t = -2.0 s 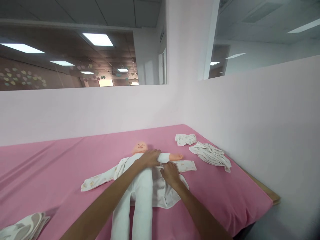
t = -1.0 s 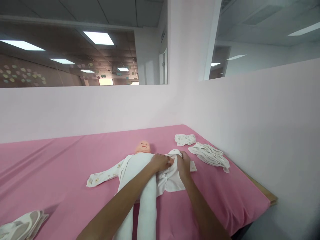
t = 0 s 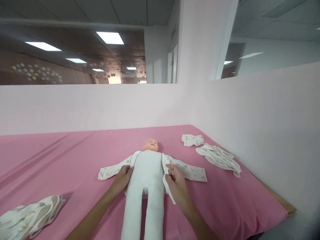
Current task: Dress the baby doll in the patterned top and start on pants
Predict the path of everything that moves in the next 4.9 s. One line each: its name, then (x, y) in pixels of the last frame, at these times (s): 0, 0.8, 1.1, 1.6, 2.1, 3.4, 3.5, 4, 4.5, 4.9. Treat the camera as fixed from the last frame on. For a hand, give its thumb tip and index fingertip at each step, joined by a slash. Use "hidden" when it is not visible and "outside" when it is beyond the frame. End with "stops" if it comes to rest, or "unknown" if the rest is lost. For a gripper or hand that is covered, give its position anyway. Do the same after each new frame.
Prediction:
patterned baby top: (166, 169) (154, 173) (155, 171) (148, 165) (148, 166) (146, 167) (146, 168) (146, 168) (149, 164) (148, 164)
right hand: (168, 174)/(166, 165) (161, 159)/(164, 159) (160, 153)/(162, 156) (150, 145)/(150, 149) (153, 147)/(150, 146) (146, 153)/(144, 157) (147, 154)/(143, 155) (149, 154)/(147, 151) (155, 158)/(152, 159) (155, 156)/(152, 158)

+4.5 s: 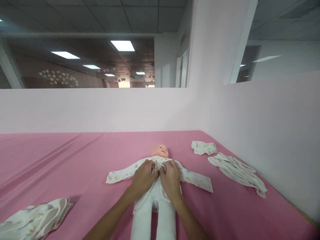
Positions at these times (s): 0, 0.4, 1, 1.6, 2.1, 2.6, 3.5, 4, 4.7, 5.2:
left hand: (155, 168)/(154, 169) (151, 167)/(154, 169) (148, 164)/(150, 168) (155, 165)/(156, 168) (154, 168)/(155, 171) (153, 168)/(153, 173) (156, 164)/(155, 170) (155, 172)/(153, 175) (149, 179)/(151, 183) (153, 178)/(155, 181)
right hand: (165, 167)/(161, 167) (164, 164)/(162, 166) (164, 165)/(161, 166) (162, 163)/(158, 161) (160, 165)/(156, 163) (159, 170)/(154, 165) (160, 170)/(155, 162) (164, 177)/(161, 168) (165, 177)/(161, 175) (162, 178)/(157, 175)

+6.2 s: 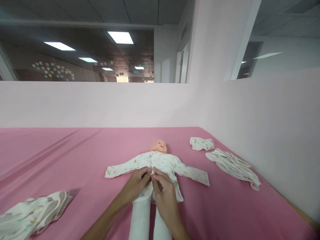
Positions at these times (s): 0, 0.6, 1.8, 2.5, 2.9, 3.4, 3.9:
patterned baby top: (155, 167) (158, 168) (166, 182) stops
patterned baby pants: (35, 215) (35, 215) (35, 215) (116, 207) outside (160, 234) (162, 236)
right hand: (155, 178)/(149, 175) (157, 179)/(154, 170) (184, 203)/(181, 202) outside/(149, 213) (169, 219)/(171, 222) (174, 207)/(179, 216) (190, 223)/(193, 208)

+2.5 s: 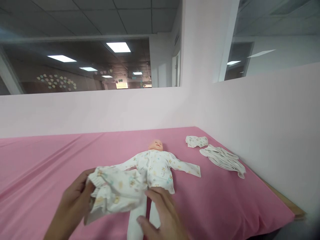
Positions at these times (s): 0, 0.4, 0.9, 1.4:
patterned baby pants: (118, 191) (145, 205) (149, 198) (148, 194)
left hand: (99, 177)/(100, 171) (148, 187)/(143, 179) (153, 190)/(153, 168) (142, 169)/(141, 170)
right hand: (142, 217)/(143, 192) (157, 192)/(159, 194) (159, 181)/(164, 189) (168, 189)/(170, 178)

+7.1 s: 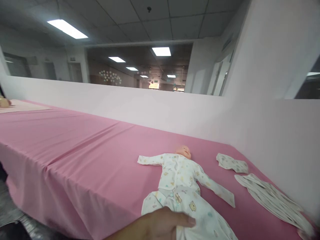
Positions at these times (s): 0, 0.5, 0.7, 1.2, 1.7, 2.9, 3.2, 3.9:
baby doll: (179, 180) (179, 180) (179, 180) (179, 180) (175, 184) (172, 185) stops
patterned baby pants: (193, 213) (172, 211) (164, 209) (119, 179) (130, 210) (139, 234) (134, 231) (134, 234)

